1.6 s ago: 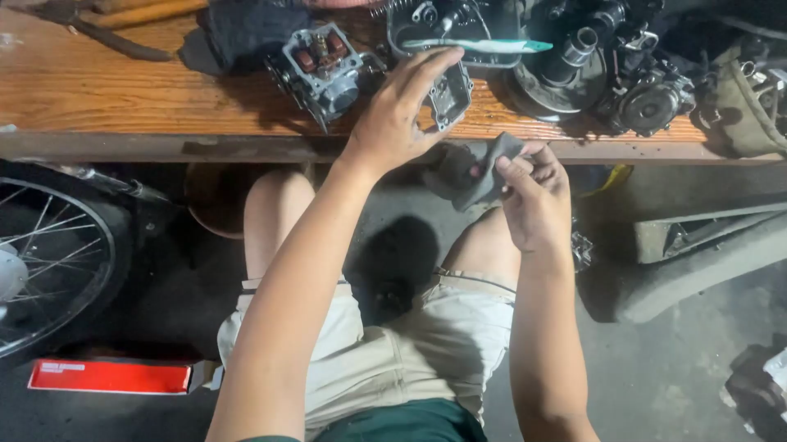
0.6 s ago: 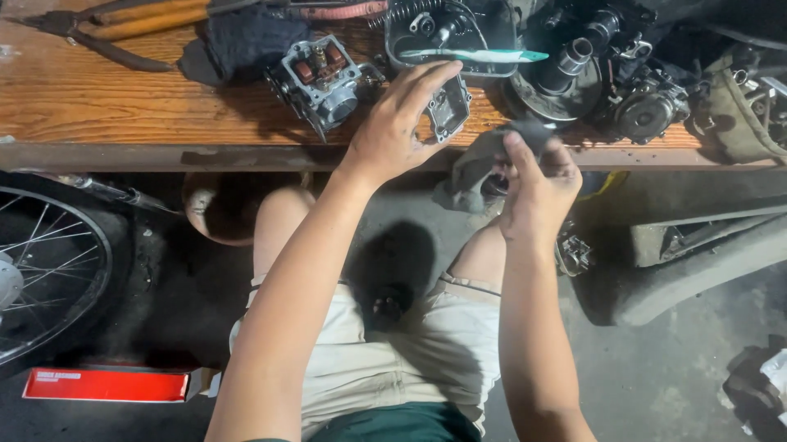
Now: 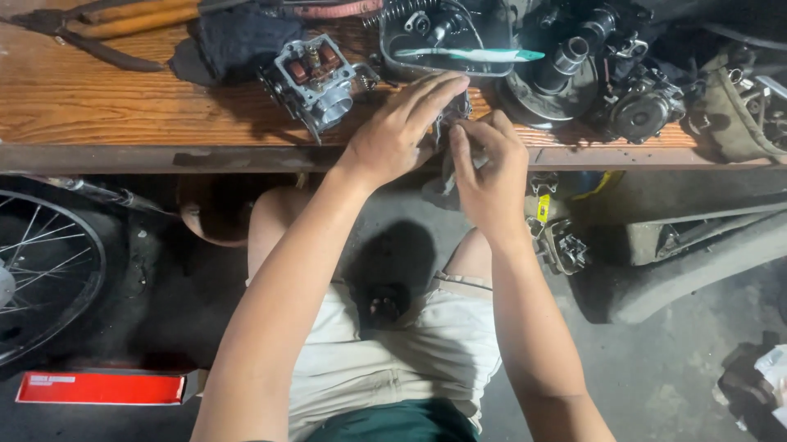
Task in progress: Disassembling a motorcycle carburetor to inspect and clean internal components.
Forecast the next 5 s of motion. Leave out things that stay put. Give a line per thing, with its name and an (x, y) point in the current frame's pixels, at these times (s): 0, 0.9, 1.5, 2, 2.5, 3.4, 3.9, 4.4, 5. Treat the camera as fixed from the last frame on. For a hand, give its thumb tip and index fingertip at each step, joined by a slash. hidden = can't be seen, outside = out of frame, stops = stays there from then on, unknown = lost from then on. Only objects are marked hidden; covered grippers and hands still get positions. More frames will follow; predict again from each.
silver carburetor float bowl: (451, 113) (446, 110) (449, 115) (451, 116) (433, 106) (424, 121) (421, 128) (425, 127) (417, 126)
gray cleaning rag: (448, 174) (484, 162) (468, 151) (467, 146) (454, 155) (449, 132) (448, 142) (453, 150) (436, 141)
left hand: (420, 108)/(464, 83) (438, 135)/(448, 69) (451, 132)/(457, 76) (448, 150)/(454, 81) (423, 107)/(449, 75) (403, 86)/(443, 92) (400, 86)/(453, 96) (410, 78)/(455, 89) (406, 74)/(452, 95)
right hand: (457, 128)/(449, 130) (473, 119)/(479, 118) (461, 126)/(476, 117) (466, 118)/(475, 116) (448, 131)/(448, 128) (443, 116)/(448, 110) (417, 105)/(429, 97) (439, 106)/(440, 96) (432, 103)/(437, 96)

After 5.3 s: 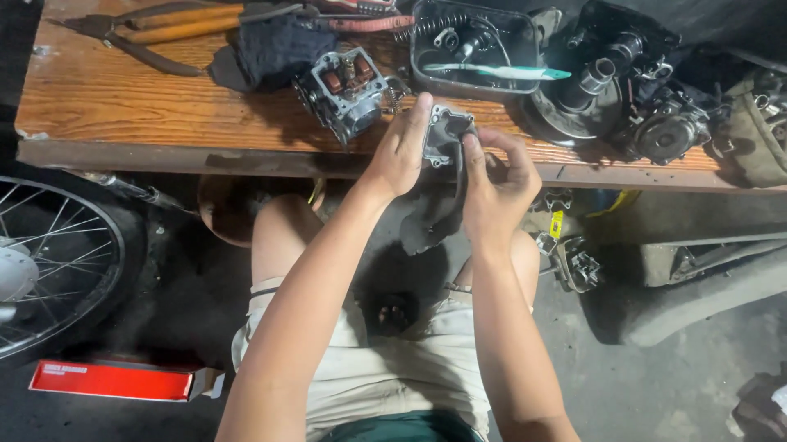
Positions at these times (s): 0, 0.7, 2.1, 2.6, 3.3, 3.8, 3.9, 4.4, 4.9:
gray cleaning rag: (450, 184) (476, 153) (487, 161) (472, 150) (454, 129) (451, 123) (450, 124) (468, 151) (448, 124)
left hand: (428, 98)/(473, 115) (446, 109)/(482, 114) (427, 99)/(467, 93) (445, 115)/(467, 99) (432, 82)/(476, 119) (426, 89)/(466, 94) (429, 89)/(468, 100) (416, 93)/(450, 112) (425, 86)/(470, 110)
right hand: (468, 136)/(476, 129) (465, 129)/(475, 128) (514, 137)/(531, 128) (467, 147)/(484, 102) (456, 114)/(455, 104) (465, 126)/(446, 119) (466, 124)/(449, 116) (494, 103)/(480, 91) (461, 119)/(461, 100)

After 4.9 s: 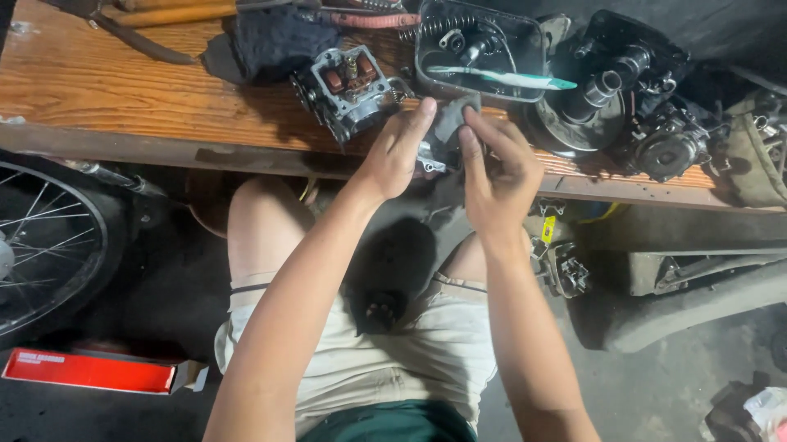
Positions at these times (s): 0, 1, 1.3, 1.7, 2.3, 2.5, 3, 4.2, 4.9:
silver carburetor float bowl: (435, 145) (445, 122) (445, 123) (441, 132) (470, 180) (480, 185) (497, 186) (489, 186) (487, 193)
gray cleaning rag: (451, 133) (432, 145) (441, 154) (467, 171) (464, 129) (449, 123) (439, 167) (450, 197) (458, 220)
left hand: (431, 93)/(475, 119) (419, 112)/(464, 90) (418, 111)/(465, 91) (407, 124)/(457, 86) (499, 209)/(485, 146) (499, 219)/(492, 144) (454, 209)/(445, 157) (471, 208)/(471, 204) (488, 197)/(491, 194)
right hand: (465, 128)/(466, 108) (435, 151)/(433, 131) (423, 156)/(432, 148) (493, 161)/(498, 181) (512, 213)/(473, 137) (511, 178)/(474, 157) (536, 174)/(491, 142) (531, 178)/(513, 166) (549, 213)/(472, 137)

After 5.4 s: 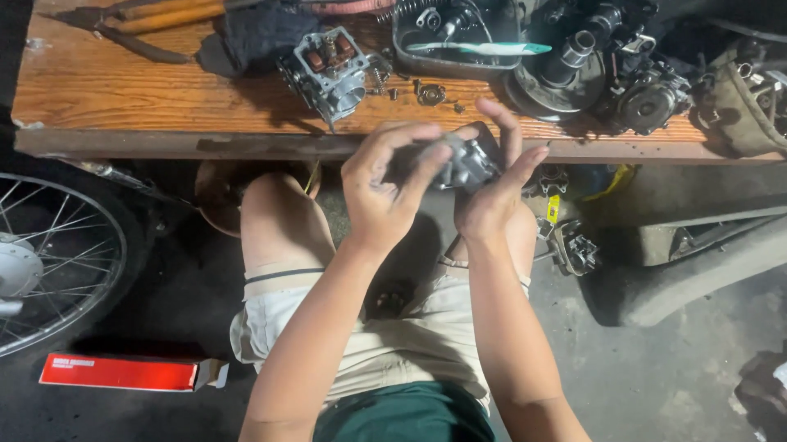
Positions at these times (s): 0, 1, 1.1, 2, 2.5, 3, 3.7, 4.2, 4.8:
silver carburetor float bowl: (471, 160) (457, 165) (457, 164) (456, 151) (461, 156) (458, 158) (434, 134) (401, 145) (383, 112)
gray cleaning rag: (418, 162) (424, 158) (427, 158) (411, 143) (405, 135) (410, 139) (411, 173) (359, 164) (342, 70)
left hand: (450, 147)/(441, 131) (470, 138)/(468, 130) (469, 140)/(467, 134) (439, 132)/(445, 119) (418, 115)/(412, 107) (440, 122)/(435, 116) (417, 138)/(430, 144) (378, 130)/(377, 139) (340, 82)/(338, 61)
right hand: (547, 160)/(485, 108) (496, 133)/(458, 117) (495, 142)/(453, 123) (429, 169)/(457, 127) (441, 165)/(477, 111) (437, 167)/(460, 135) (441, 146)/(460, 89) (377, 183)/(404, 108) (367, 132)/(392, 82)

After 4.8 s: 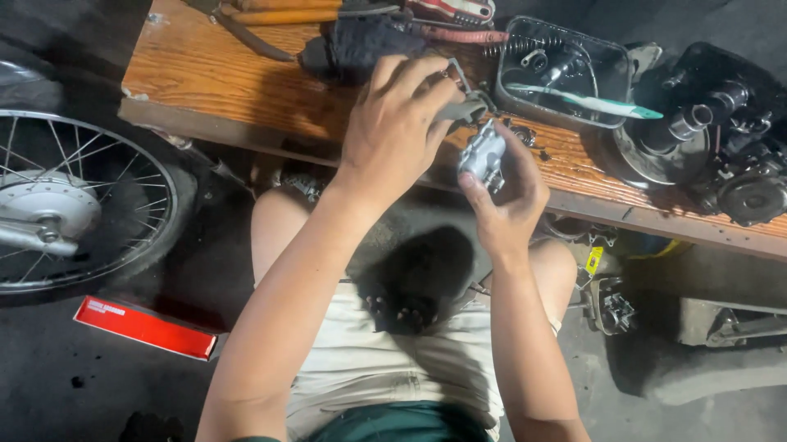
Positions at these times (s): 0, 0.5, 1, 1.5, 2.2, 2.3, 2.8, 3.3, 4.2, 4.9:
silver carburetor float bowl: (483, 156) (493, 149) (509, 113) (444, 76) (445, 86) (446, 84) (440, 63) (457, 59) (445, 72) (444, 79)
gray cleaning rag: (455, 108) (447, 60) (329, 89) (312, 98) stops
left hand: (445, 116)/(451, 97) (446, 65)/(437, 53) (309, 50)/(314, 25) (422, 113)/(416, 44) (425, 102)/(430, 61) (429, 101)/(431, 62) (445, 83)/(430, 13) (440, 31)/(468, 0) (438, 77)/(439, 41) (438, 86)/(438, 63)
right hand: (463, 173)/(499, 127) (480, 166)/(507, 121) (495, 124)/(528, 109) (422, 82)/(459, 67) (480, 83)/(467, 66) (481, 81)/(470, 66) (468, 78)/(475, 51) (447, 88)/(475, 17) (417, 86)/(461, 52) (418, 120)/(466, 64)

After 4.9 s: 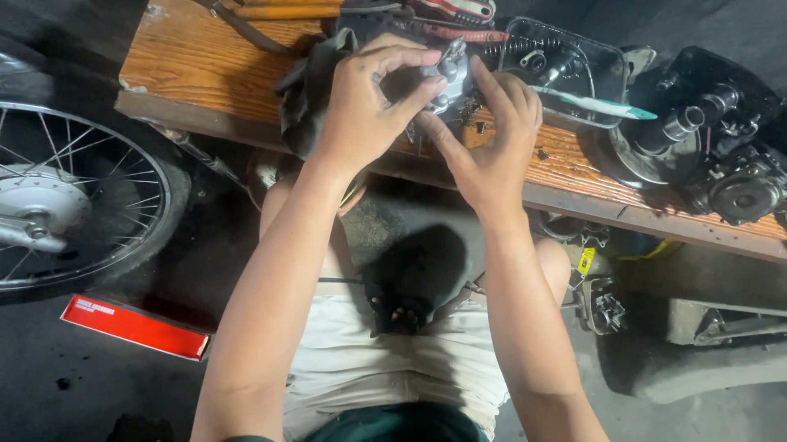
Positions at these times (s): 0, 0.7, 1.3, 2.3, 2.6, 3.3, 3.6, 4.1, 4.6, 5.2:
gray cleaning rag: (310, 96) (310, 96) (310, 96) (310, 96) (310, 96) (310, 96) (332, 91) (481, 157) (531, 168) (527, 167)
small dark metal screw: (541, 155) (541, 155) (541, 155) hidden hidden (516, 123) (518, 128) (521, 153) hidden hidden
left hand: (443, 83)/(443, 60) (455, 108)/(436, 68) (450, 106)/(435, 64) (460, 123)/(437, 63) (458, 123)/(436, 62) (364, 79)/(312, 24) (331, 95)/(328, 79) (465, 183)/(500, 137) (525, 176)/(543, 156) (528, 152)/(517, 170)
right hand: (422, 116)/(470, 61) (471, 136)/(477, 119) (503, 167)/(498, 162) (556, 137)/(548, 129) (513, 121)/(517, 120) (522, 130)/(520, 133) (521, 131)/(521, 117) (516, 163)/(533, 152) (535, 168)/(530, 172) (527, 173)/(552, 143)

